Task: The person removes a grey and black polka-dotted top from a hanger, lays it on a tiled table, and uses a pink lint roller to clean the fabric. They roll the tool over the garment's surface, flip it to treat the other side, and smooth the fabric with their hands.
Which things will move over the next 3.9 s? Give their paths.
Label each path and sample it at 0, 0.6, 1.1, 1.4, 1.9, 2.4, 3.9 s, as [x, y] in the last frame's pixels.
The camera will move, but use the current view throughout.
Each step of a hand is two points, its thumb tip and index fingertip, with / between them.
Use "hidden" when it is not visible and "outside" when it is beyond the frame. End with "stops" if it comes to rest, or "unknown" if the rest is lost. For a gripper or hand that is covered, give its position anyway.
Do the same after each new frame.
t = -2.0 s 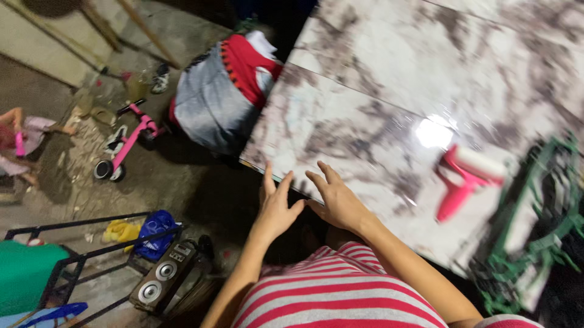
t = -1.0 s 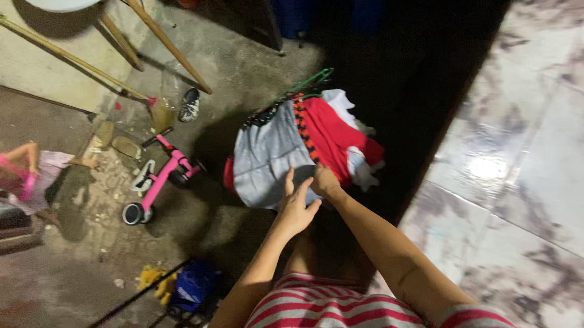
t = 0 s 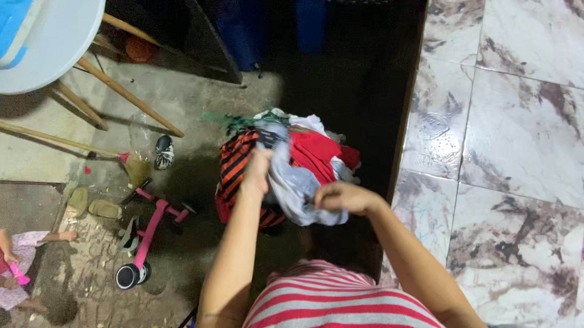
grey and black polka-dotted top: [292, 178] [326, 220] [447, 214] outside outside outside outside
green plastic hanger: [245, 123] [368, 172] [488, 199] outside outside outside outside
left hand: [275, 155]/[280, 156] [325, 223]/[335, 216] [401, 172]/[416, 172] [535, 201]/[566, 202] outside [540, 217]/[533, 185] outside
right hand: [320, 206]/[315, 207] [402, 143]/[396, 133] [567, 245]/outside outside outside outside outside

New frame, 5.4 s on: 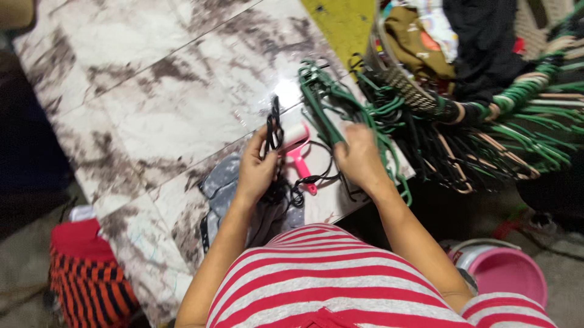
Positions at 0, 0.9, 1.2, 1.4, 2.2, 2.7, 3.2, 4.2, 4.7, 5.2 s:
grey and black polka-dotted top: [254, 196] [242, 209] [239, 205] [235, 200] [232, 207] [192, 174] [196, 160] [218, 175] [227, 165] [224, 178]
left hand: [276, 152]/[275, 127] [197, 192]/[197, 177] [204, 199]/[208, 186] [163, 216]/[169, 206] [172, 206]/[171, 195] [123, 179]/[103, 183] [233, 200]/[225, 197] [199, 255]/[182, 261] [209, 208]/[199, 207] [175, 229]/[175, 214]
right hand: [338, 148]/[345, 126] [231, 170]/[220, 163] [247, 144]/[240, 143] [261, 119]/[249, 119] [235, 179]/[228, 153] [175, 117]/[155, 92] [232, 211]/[235, 186] [263, 152]/[272, 134] [225, 211]/[204, 190] [247, 198]/[243, 189]

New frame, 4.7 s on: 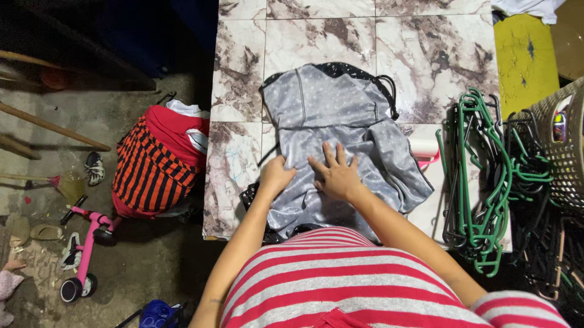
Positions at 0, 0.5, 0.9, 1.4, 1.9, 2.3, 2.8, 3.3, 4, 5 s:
grey and black polka-dotted top: [336, 146] [330, 155] [327, 156] [311, 147] [308, 118] [312, 119] [312, 125] [349, 125] [342, 126] [328, 141]
pink lint roller: [423, 155] [423, 155] [423, 155] [423, 155] [423, 155] [418, 154] [397, 114] [345, 128] [305, 149] [262, 179]
left hand: [293, 170]/[284, 163] [267, 171]/[272, 158] [306, 170]/[298, 147] [296, 135]/[286, 107] [334, 164]/[325, 125] [340, 161]/[322, 120] [362, 173]/[353, 140] [310, 179]/[284, 158] [266, 187]/[265, 186] [257, 204]/[250, 199]
right hand: [314, 183]/[307, 155] [337, 185]/[335, 174] [316, 160]/[314, 145] [341, 147]/[344, 137] [338, 126]/[347, 107] [393, 178]/[422, 171] [381, 142]/[387, 140] [346, 154]/[352, 150] [316, 165]/[328, 149] [284, 190]/[293, 178]

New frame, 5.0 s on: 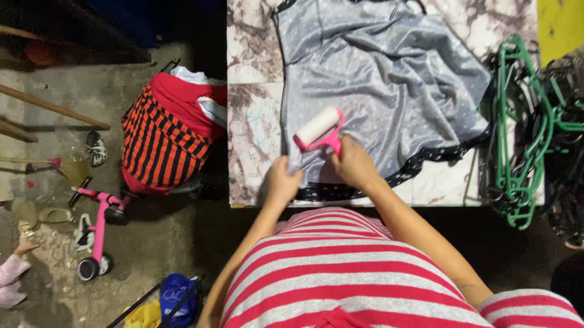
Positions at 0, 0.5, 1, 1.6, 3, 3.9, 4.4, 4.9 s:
pink lint roller: [322, 135] [323, 133] [340, 157] [322, 167] [297, 102] [315, 103] [334, 102] [337, 109]
left hand: [301, 169]/[291, 165] [280, 169]/[270, 170] [273, 173]/[271, 160] [319, 186]/[271, 162] [317, 187]/[272, 159] [322, 165]/[281, 133] [332, 144]/[296, 112] [323, 139]/[287, 100]
right hand: [333, 151]/[340, 138] [336, 149]/[343, 136] [354, 175]/[364, 171] [330, 183]/[338, 181] [306, 120]/[313, 113] [321, 120]/[328, 117] [339, 118]/[346, 111] [339, 114]/[348, 114]

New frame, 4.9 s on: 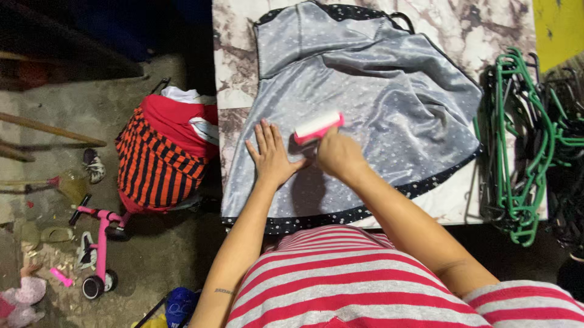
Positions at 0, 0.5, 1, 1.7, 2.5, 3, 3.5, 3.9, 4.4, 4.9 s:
grey and black polka-dotted top: [351, 114] [347, 109] [343, 109] [344, 113] [338, 123] [331, 125] [336, 119] [331, 113] [352, 115] [357, 122]
pink lint roller: [319, 130] [317, 125] [294, 111] [311, 185] [342, 165] [364, 141] [370, 147] [370, 147] [370, 147] [376, 153]
left hand: [308, 160]/[269, 122] [299, 152]/[266, 118] [317, 186]/[273, 155] [315, 203]/[265, 170] [326, 196]/[301, 159] [341, 198]/[330, 174] [406, 207]/[411, 179] [367, 162]/[381, 150] [389, 185]/[391, 178] [400, 231]/[405, 226]
right hand: [323, 135]/[332, 134] [320, 133]/[327, 132] [299, 124]/[306, 122] [320, 195]/[324, 192] [340, 177]/[352, 174] [356, 160]/[367, 152] [427, 156]/[449, 146] [421, 136]/[424, 150] [458, 143]/[473, 146] [360, 187]/[377, 175]

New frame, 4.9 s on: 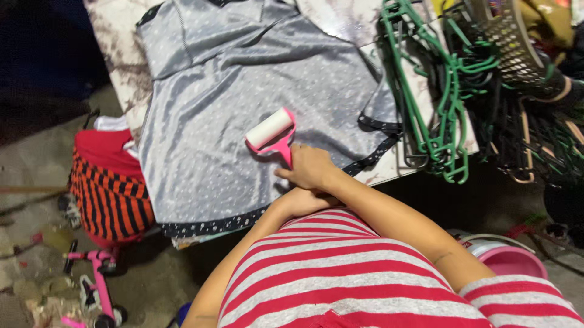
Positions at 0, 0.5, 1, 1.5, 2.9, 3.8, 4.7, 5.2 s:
pink lint roller: [275, 137] [265, 137] [257, 150] [267, 167] [245, 75] [289, 84] [281, 63] [311, 67]
left hand: [334, 202]/[341, 195] [278, 183]/[239, 164] [284, 190]/[233, 169] [287, 197]/[234, 170] [291, 168]/[238, 135] [248, 87]/[235, 76] [304, 128]/[262, 98] [300, 117]/[251, 81]
right hand: [279, 172]/[297, 155] [278, 162]/[290, 146] [278, 175]/[284, 151] [282, 184]/[290, 175] [253, 89]/[264, 84] [301, 109]/[315, 102] [290, 92]/[302, 81] [318, 90]/[331, 86]

